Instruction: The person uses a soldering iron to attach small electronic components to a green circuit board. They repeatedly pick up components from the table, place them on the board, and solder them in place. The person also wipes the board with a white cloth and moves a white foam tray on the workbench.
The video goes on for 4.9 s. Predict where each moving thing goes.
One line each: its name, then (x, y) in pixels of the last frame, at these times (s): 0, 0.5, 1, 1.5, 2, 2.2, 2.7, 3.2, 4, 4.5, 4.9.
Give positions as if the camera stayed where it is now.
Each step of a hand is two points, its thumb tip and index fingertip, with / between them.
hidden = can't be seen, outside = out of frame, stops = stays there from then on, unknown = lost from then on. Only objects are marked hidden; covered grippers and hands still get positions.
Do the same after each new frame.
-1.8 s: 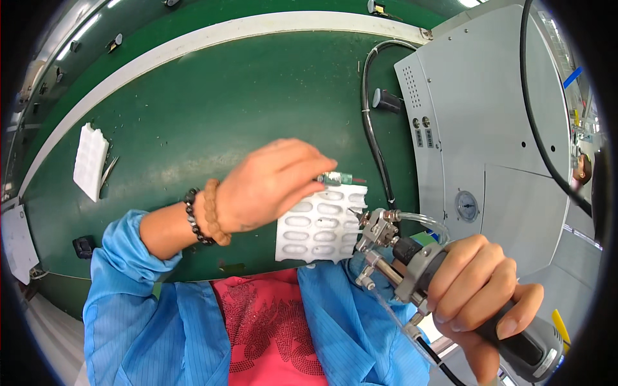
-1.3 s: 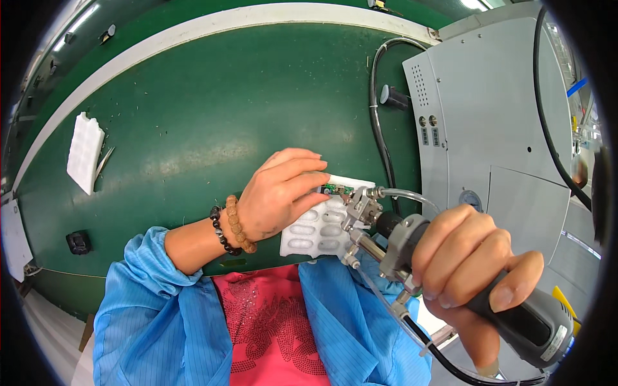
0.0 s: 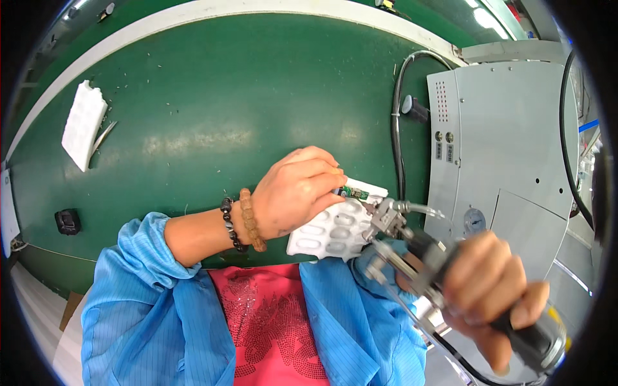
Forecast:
soldering iron with solder feeder: (459, 282) (476, 305) (478, 281) (473, 292) (470, 282) (462, 275) (448, 263) (464, 298) (455, 297) (449, 295) (446, 297)
small green circuit board assembly: (351, 193) outside hidden hidden hidden hidden hidden hidden hidden hidden hidden
small green circuit board assembly: (386, 4) (386, 4) outside (368, 182) (355, 194) (353, 195) (352, 195) (362, 191) hidden hidden hidden
white foam tray with jagged edges: (84, 124) (84, 124) (84, 124) (84, 124) (84, 124) (84, 124) (84, 124) (84, 124) (90, 114) (70, 108) (68, 125)
left hand: (340, 204)/(348, 183) (307, 5)/outside outside (342, 183)/(363, 165) (334, 201)/(349, 182) (337, 203)/(350, 184) (335, 202)/(347, 184) (340, 195)/(350, 174) (96, 106)/(87, 88) (66, 131)/(64, 119) (60, 142)/(62, 133)
right hand: (481, 382)/(516, 323) outside/(512, 341) (485, 362)/(508, 320) (485, 377)/(513, 333) (472, 374)/(508, 314) (470, 374)/(506, 307) (456, 375)/(495, 302) outside/(515, 352) (485, 367)/(508, 328) (479, 356)/(500, 311) (474, 356)/(497, 312)

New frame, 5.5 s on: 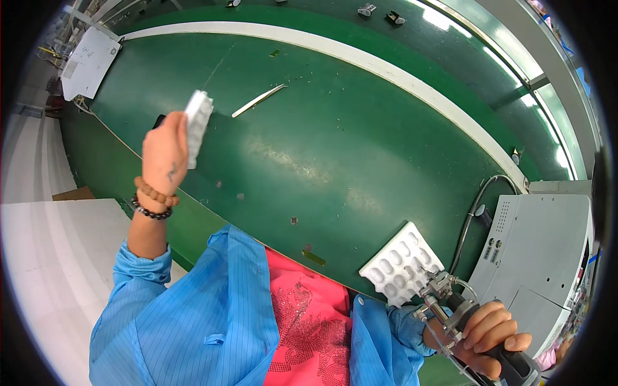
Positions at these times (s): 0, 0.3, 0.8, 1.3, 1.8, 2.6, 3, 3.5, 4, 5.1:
white foam tray with jagged edges: (196, 127) (228, 110) (248, 77) (332, 173) (346, 214) (351, 125) (265, 81) (337, 77) (300, 105) (241, 92)
metal tweezers: (258, 100) (258, 100) (258, 100) (258, 100) (258, 100) (258, 100) (243, 114) hidden hidden hidden
left hand: (183, 115)/(183, 116) (222, 105)/(218, 114) (221, 60)/(229, 53) (324, 153)/(316, 134) (338, 203)/(332, 176) (339, 110)/(324, 86) (258, 68)/(239, 55) (323, 64)/(304, 48) (286, 85)/(276, 75) (235, 78)/(218, 68)
right hand: (487, 381)/(509, 343) (485, 382)/(509, 343) (484, 382)/(508, 343) (483, 384)/(509, 342) (481, 385)/(507, 344) (481, 385)/(505, 343) (479, 383)/(505, 343) (479, 382)/(504, 343) outside/(504, 346) outside/(506, 346)

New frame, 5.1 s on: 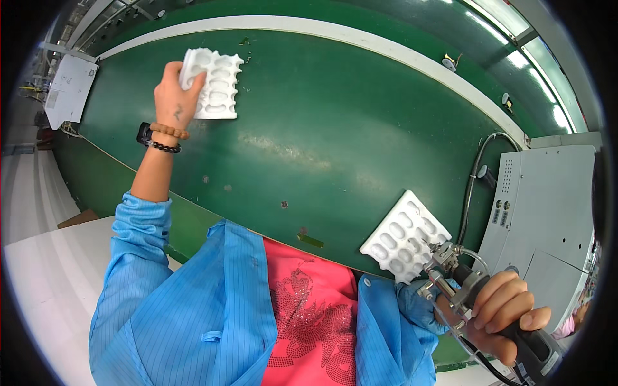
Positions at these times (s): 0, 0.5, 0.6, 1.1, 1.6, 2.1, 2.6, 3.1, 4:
white foam tray with jagged edges: (210, 84) (313, 161) (264, 117) (249, 87) (314, 150) (199, 85) (235, 49) (212, 56) (199, 71)
left hand: (207, 73)/(189, 67) (300, 149)/(290, 129) (256, 106)/(241, 91) (237, 76)/(220, 66) (302, 128)/(293, 108) (191, 73)/(175, 69) (226, 41)/(209, 36) (200, 48)/(190, 44) (205, 73)/(197, 57)

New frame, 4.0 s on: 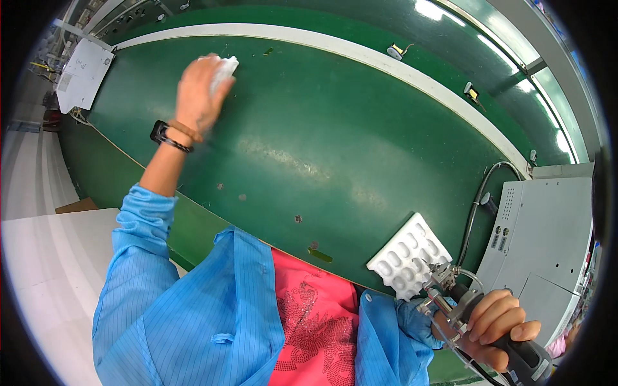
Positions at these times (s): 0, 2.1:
white foam tray with jagged edges: (218, 75) (166, 77)
left hand: (225, 79)/(219, 61) (184, 37)/(203, 32)

